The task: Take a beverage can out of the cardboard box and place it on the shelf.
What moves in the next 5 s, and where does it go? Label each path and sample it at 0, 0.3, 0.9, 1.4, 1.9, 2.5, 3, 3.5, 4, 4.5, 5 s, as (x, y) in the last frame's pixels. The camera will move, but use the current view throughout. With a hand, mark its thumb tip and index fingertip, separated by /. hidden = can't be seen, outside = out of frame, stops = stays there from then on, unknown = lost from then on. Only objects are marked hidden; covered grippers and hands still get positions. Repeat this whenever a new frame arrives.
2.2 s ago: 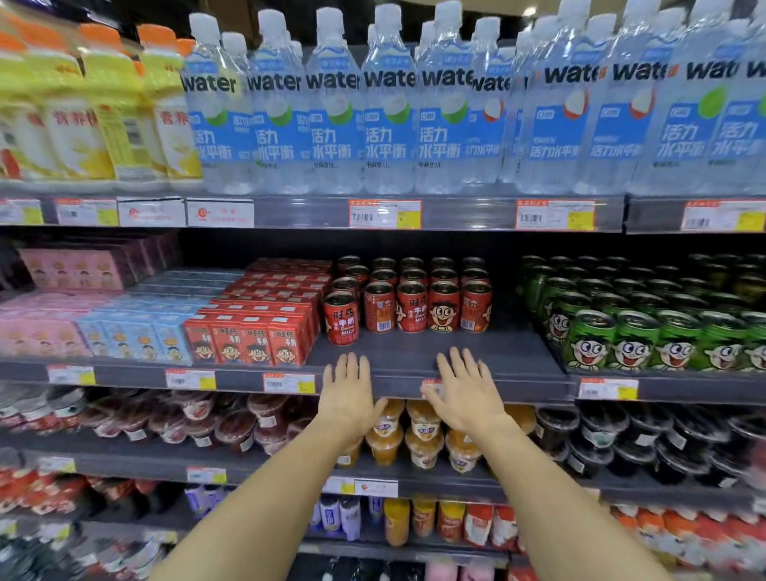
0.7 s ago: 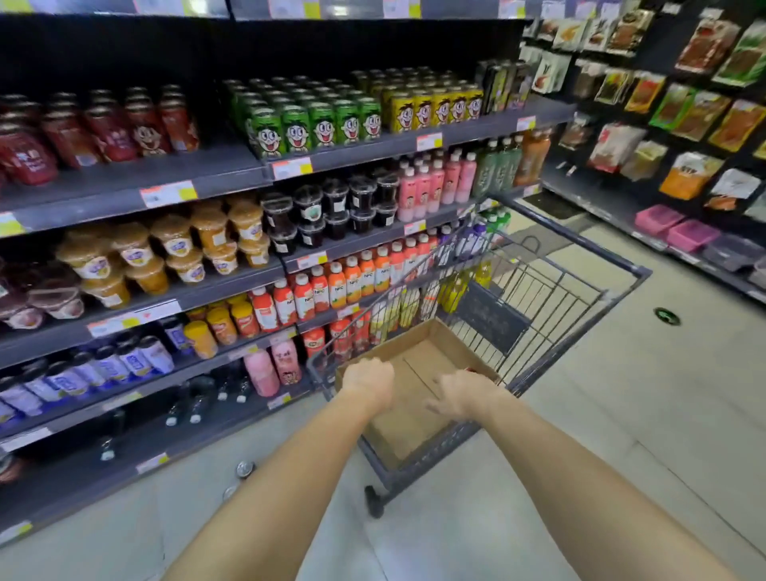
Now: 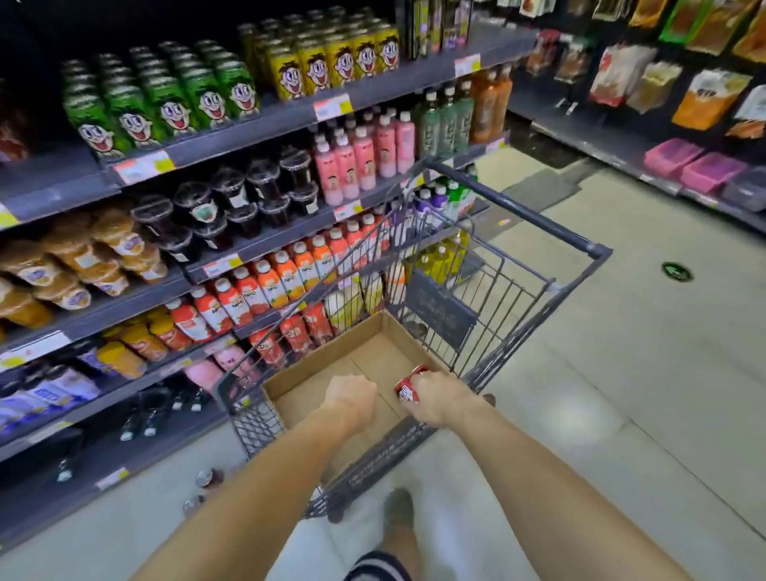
red milk drink can: (406, 391) (406, 391) (406, 391) (407, 387) (399, 396) (386, 366) (348, 334) (131, 427) outside outside outside
red milk drink can: (420, 375) (420, 375) (420, 375) (420, 376) (417, 384) (414, 347) (370, 302) (209, 345) outside outside outside
left hand: (366, 397)/(363, 390) (380, 374)/(379, 370) unknown
right hand: (400, 399)/(420, 393) (420, 357)/(435, 351) (415, 370)/(417, 368) (412, 380)/(421, 375) (413, 386)/(419, 372) (414, 357)/(414, 339) (377, 315)/(354, 275) (217, 370)/(177, 311) outside outside outside

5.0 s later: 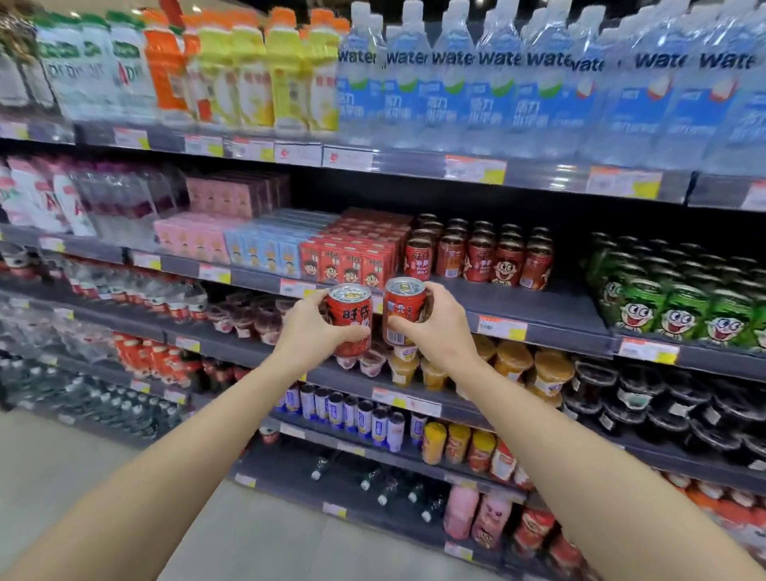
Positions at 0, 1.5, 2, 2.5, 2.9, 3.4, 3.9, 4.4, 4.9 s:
red milk drink can: (349, 319) (434, 271) (444, 269) (444, 278) (445, 276) (446, 267) stops
red milk drink can: (405, 311) (483, 279) (481, 276) (479, 284) stops
left hand: (374, 328)/(338, 294) (447, 274)/(430, 248) (460, 269)/(447, 248) (460, 281)/(445, 256) (455, 277)/(429, 256) (454, 270)/(434, 255) (452, 267)/(436, 252) (446, 278)/(436, 257) (444, 296)/(432, 288)
right hand: (390, 315)/(410, 286) (468, 276)/(497, 257) (468, 272)/(489, 257) (465, 284)/(491, 265) (463, 284)/(489, 270) (462, 285)/(490, 270) (462, 285)/(491, 269) (465, 286)/(493, 270) (466, 290)/(493, 271)

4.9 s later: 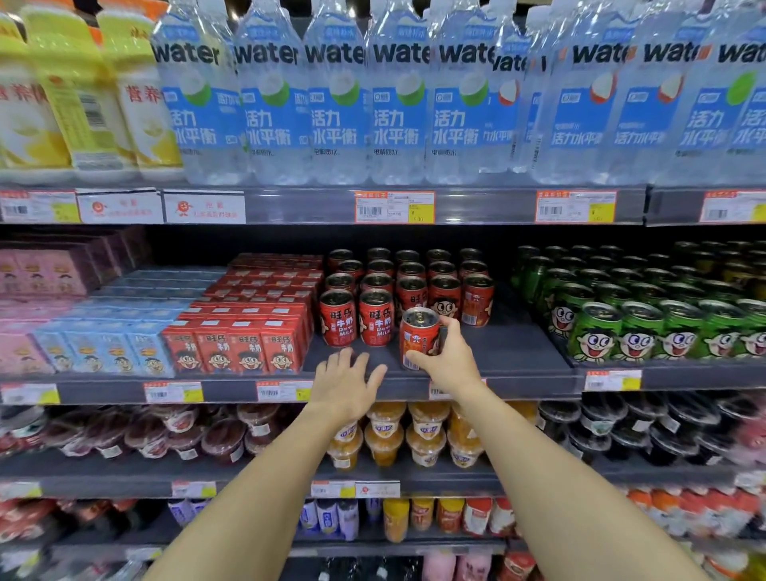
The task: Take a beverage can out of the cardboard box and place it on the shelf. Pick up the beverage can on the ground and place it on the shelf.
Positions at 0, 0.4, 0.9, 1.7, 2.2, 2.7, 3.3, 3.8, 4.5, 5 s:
red milk drink can: (419, 338) (420, 336) (416, 319) (412, 316) stops
left hand: (380, 364)/(363, 350) (381, 366)/(363, 349) (381, 365)/(363, 349) (382, 365)/(362, 349) (379, 402)/(363, 350) (371, 538)/(361, 481) outside outside outside outside
right hand: (407, 353)/(433, 319) (412, 344)/(437, 319) (409, 328)/(432, 306) (401, 343)/(420, 324) (406, 391)/(422, 347) (419, 549)/(441, 486) outside outside outside outside

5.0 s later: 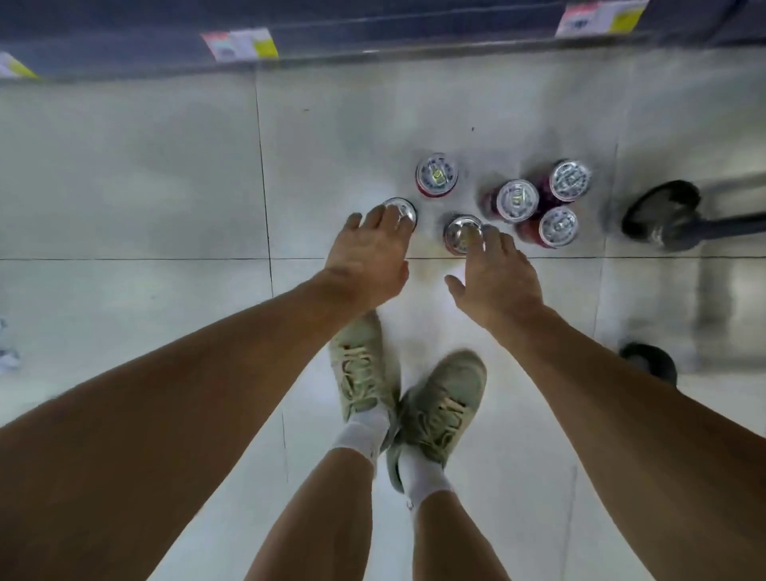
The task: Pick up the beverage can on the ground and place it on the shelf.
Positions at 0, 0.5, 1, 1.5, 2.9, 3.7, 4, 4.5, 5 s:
red milk drink can: (400, 216) (405, 220) (396, 241) hidden hidden hidden hidden hidden hidden
left hand: (403, 259)/(405, 210) (392, 242)/(409, 197) (391, 271)/(398, 213) unknown
right hand: (450, 276)/(473, 228) (452, 256)/(464, 210) (469, 270)/(481, 225) unknown

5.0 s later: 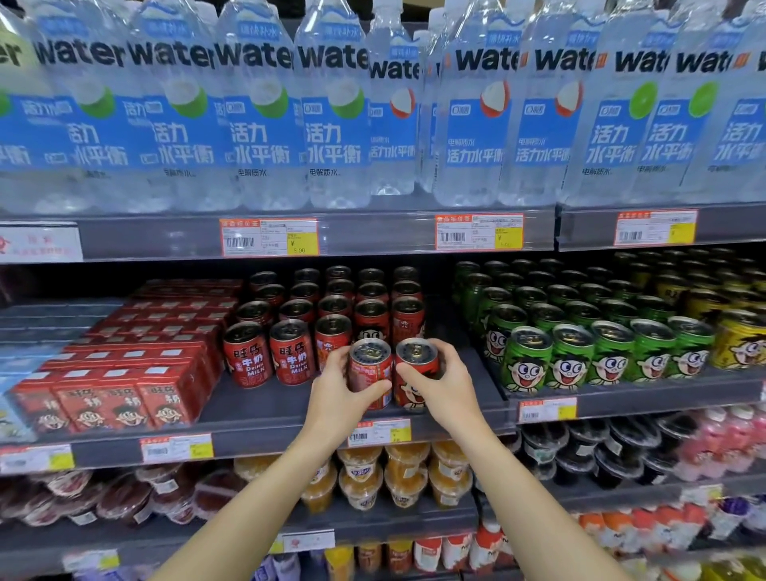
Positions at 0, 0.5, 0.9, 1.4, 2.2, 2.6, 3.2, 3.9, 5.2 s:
red milk drink can: (370, 373) (371, 367) (371, 349) stops
red milk drink can: (416, 373) (416, 374) (417, 374) (416, 373) (416, 373) (416, 373) (412, 352) (412, 341) (411, 342)
left hand: (389, 381)/(358, 343) (387, 377)/(351, 356) (384, 358)/(350, 341) (385, 353)/(354, 339) (358, 377)/(339, 381) (349, 395)/(339, 402) (346, 396)/(338, 407) (344, 397)/(338, 407) (345, 494)/(341, 440)
right hand: (400, 363)/(422, 340) (401, 367)/(427, 345) (400, 368)/(427, 344) (401, 369)/(427, 345) (403, 369)/(428, 346) (401, 377)/(429, 345) (399, 360)/(429, 336) (400, 347)/(429, 327) (383, 491)/(394, 440)

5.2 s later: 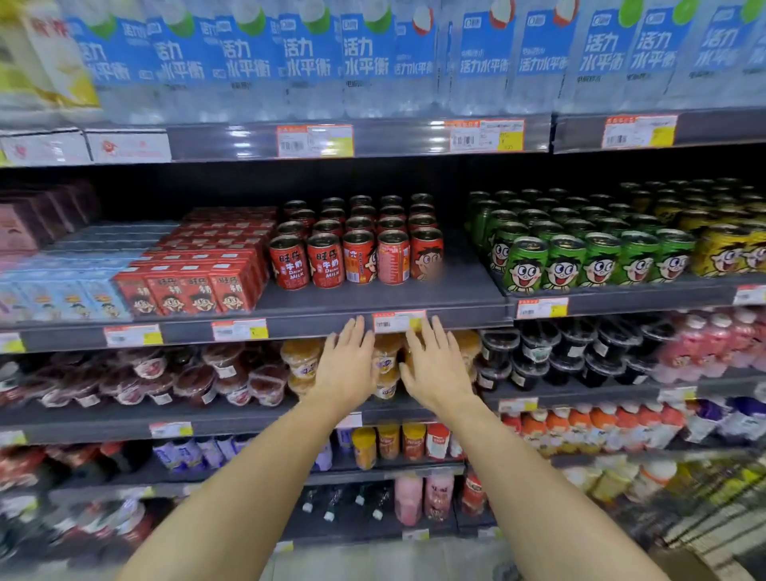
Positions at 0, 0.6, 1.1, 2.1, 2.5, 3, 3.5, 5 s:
red milk drink can: hidden outside outside outside outside outside outside (241, 424)
red milk drink can: hidden outside outside outside outside outside outside (329, 408)
left hand: (373, 362)/(369, 326) outside outside outside outside outside outside (252, 419)/(232, 384)
right hand: (403, 363)/(412, 328) outside outside outside outside outside outside (309, 412)/(341, 377)

